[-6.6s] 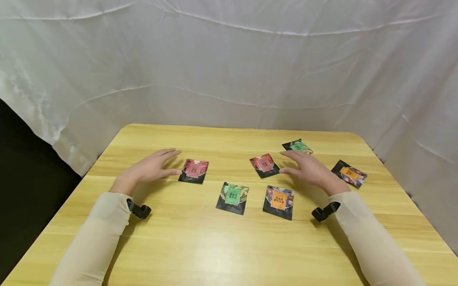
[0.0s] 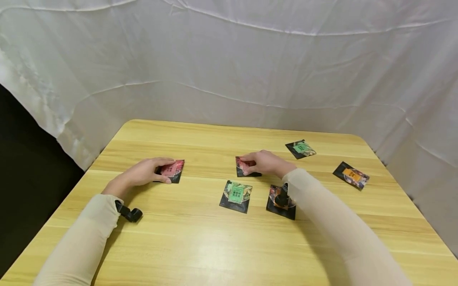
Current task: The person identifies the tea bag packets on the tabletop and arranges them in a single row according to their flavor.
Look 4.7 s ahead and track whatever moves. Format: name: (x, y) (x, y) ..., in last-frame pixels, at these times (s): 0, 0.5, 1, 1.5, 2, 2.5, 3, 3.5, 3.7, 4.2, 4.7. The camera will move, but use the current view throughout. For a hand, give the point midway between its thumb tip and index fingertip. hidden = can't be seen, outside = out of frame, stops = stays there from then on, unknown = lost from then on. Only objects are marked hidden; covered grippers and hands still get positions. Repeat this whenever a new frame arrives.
red and black tea packet: (248, 166) (237, 167) (227, 168) (216, 171) (207, 172) (199, 174) (194, 173) stops
right hand: (242, 165) (231, 167) (221, 167) (209, 170) (201, 172) (194, 174) (190, 173) (189, 173) (189, 173) (190, 173) (197, 171)

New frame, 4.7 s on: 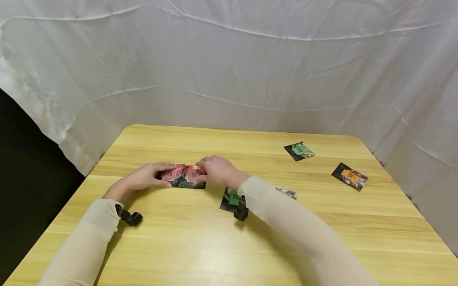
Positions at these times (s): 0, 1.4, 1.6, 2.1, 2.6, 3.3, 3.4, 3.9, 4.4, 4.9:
right hand: (197, 173) (222, 187) (223, 191) (228, 196) (229, 198) (231, 199) (231, 199) (231, 199) (231, 198) (229, 193)

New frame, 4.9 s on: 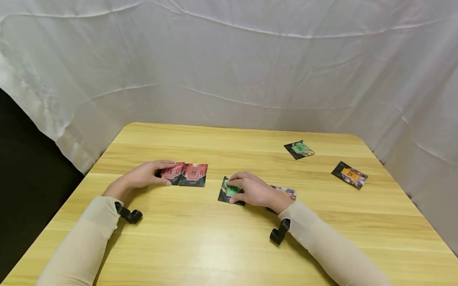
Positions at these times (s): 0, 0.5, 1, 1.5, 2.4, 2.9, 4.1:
green and black tea packet: (233, 191) (229, 185) (225, 181) (222, 178) stops
right hand: (228, 192) (225, 186) (221, 182) (219, 179) (219, 177) (218, 177) (241, 161)

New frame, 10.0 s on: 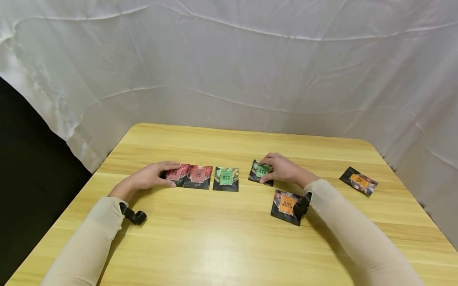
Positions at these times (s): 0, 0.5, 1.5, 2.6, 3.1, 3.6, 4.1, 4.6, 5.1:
green and black tea packet: (262, 172) (259, 175) (252, 181) stops
right hand: (259, 172) (255, 176) (248, 181) (252, 177) (264, 183) (276, 196) (279, 202) stops

